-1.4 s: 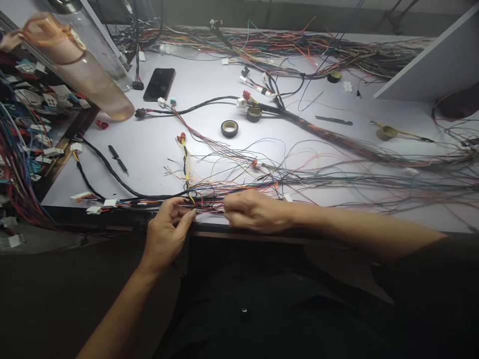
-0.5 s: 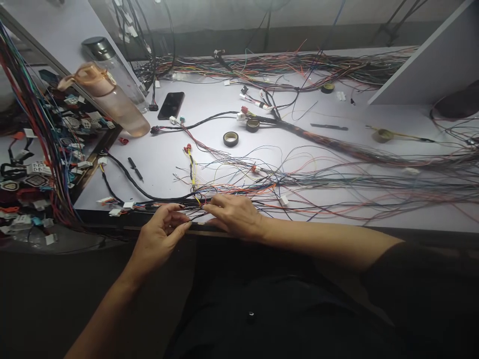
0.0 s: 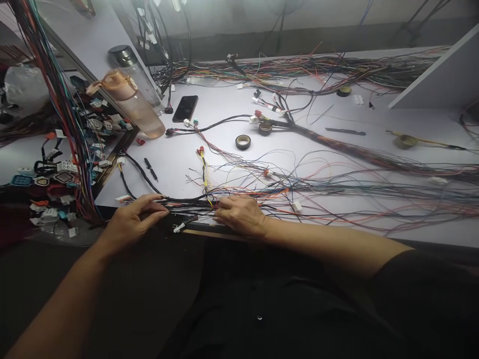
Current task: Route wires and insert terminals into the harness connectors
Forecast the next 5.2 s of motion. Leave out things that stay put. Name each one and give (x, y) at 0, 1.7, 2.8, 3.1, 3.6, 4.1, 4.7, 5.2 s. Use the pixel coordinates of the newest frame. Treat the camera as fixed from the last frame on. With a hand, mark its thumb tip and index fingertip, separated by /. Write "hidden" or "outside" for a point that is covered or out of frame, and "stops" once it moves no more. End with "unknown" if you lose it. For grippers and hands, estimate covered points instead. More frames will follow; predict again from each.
loose wire harness with yellow branch: (210, 202) (216, 181) stops
right hand: (214, 217)/(222, 216) (230, 213)/(224, 211) (222, 228)/(217, 223) (198, 246)/(195, 231) (199, 230)/(206, 226) (207, 259)/(204, 260) (213, 214)/(209, 208) (240, 205)/(235, 185)

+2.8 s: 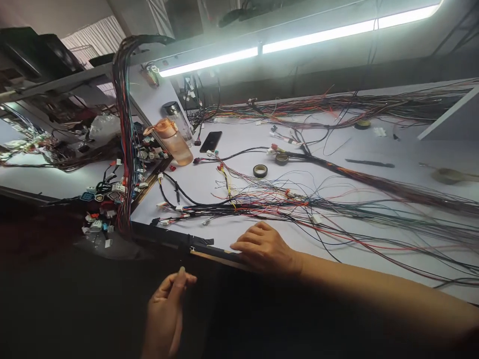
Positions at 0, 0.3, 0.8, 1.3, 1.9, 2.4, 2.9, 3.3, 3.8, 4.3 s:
left hand: (183, 270)/(186, 277) (181, 254)/(198, 259) (215, 270)/(214, 277) (210, 223)/(202, 206) (230, 213)/(229, 209) (230, 215)/(232, 207) (237, 214)/(238, 207) (240, 182)/(230, 178) (223, 177)/(211, 171) (222, 176)/(208, 171)
right hand: (238, 254)/(233, 248) (213, 270)/(212, 253) (216, 253)/(222, 250) (220, 287)/(218, 287) (230, 238)/(226, 232) (256, 232)/(252, 211) (262, 221)/(259, 212) (262, 221)/(258, 211) (262, 221)/(259, 210) (228, 171)/(232, 166)

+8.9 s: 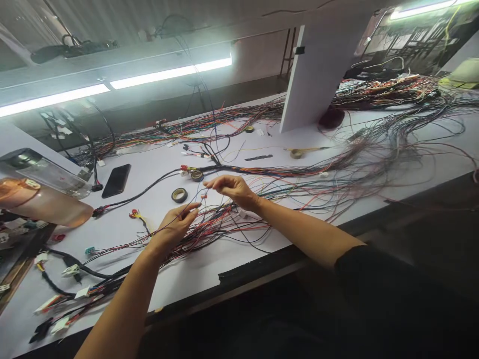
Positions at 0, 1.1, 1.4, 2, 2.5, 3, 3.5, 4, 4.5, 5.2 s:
red connector with wires: (204, 195) (66, 263) (65, 266) (60, 268) (51, 253) (69, 230) (78, 244) (70, 248) (73, 248) (66, 254)
white connector with dark wire: (242, 213) (237, 215) (220, 216) (137, 165) (120, 197) (96, 230) (95, 237) (90, 242) (86, 242) (83, 246)
left hand: (202, 212)/(202, 208) (85, 258)/(83, 259) (88, 260)/(82, 260) (85, 261)/(81, 262) (81, 248)/(76, 249) (97, 237)/(106, 229) (98, 236)/(99, 236) (99, 236)/(102, 235) (94, 238)/(95, 237) (92, 242)/(85, 244)
right hand: (217, 191)/(215, 191) (245, 220)/(240, 227) (225, 218)/(221, 216) (138, 166)/(147, 165) (124, 209)/(130, 192) (101, 231)/(118, 223) (135, 231)/(138, 232) (127, 246)/(141, 250) (134, 244)/(141, 244) (167, 219)/(168, 219)

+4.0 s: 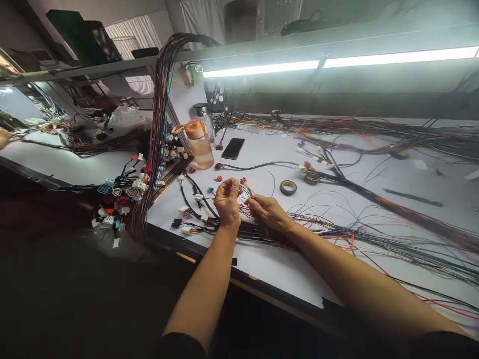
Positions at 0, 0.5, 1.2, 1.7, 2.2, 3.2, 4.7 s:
loose wire harness with yellow branch: (263, 232) (263, 232) (263, 232) (263, 232) (263, 232) (274, 232) (300, 207)
red connector with wires: (218, 178) (219, 179) (208, 181) (207, 180) (207, 177) (233, 176) (228, 181)
white connector with dark wire: (235, 182) (232, 181) (221, 181) (222, 180) (221, 178) (251, 179) (247, 184)
left hand: (238, 181)/(233, 181) (234, 181)/(229, 179) (223, 182)/(217, 180) (221, 180)/(215, 179) (220, 180)/(214, 177) (249, 182)/(240, 180) (244, 189)/(235, 186)
right hand: (249, 201)/(248, 209) (248, 202)/(247, 205) (277, 198)/(275, 198) (312, 202)/(313, 204) (300, 222)/(298, 209) (274, 230)/(278, 233) (327, 174)/(326, 171)

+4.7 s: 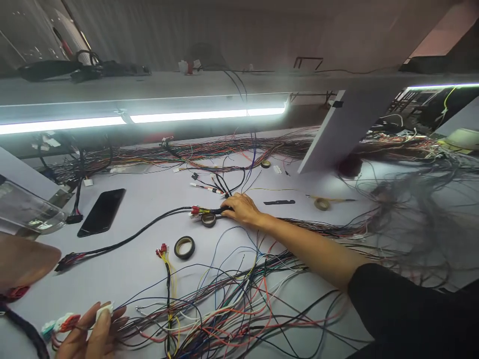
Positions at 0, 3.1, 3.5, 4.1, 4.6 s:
black taped branching wire harness: (234, 209) (229, 211) (232, 214) (232, 205) (229, 194)
right hand: (223, 214)/(222, 210) (222, 211)/(219, 210) (224, 214)/(216, 209) (222, 207)/(219, 205) (217, 194)/(220, 194)

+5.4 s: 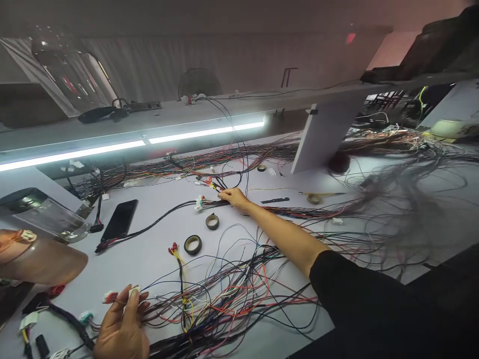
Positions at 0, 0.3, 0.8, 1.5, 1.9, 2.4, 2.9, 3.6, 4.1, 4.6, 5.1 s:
right hand: (218, 195)/(219, 199) (220, 195)/(220, 199) (217, 206)/(219, 201) (221, 196)/(222, 193) (218, 199)/(216, 196) (217, 206)/(213, 203) (216, 205)/(214, 203) (212, 244)/(208, 243) (186, 315)/(186, 304) (185, 314)/(185, 304) (188, 320)/(184, 311)

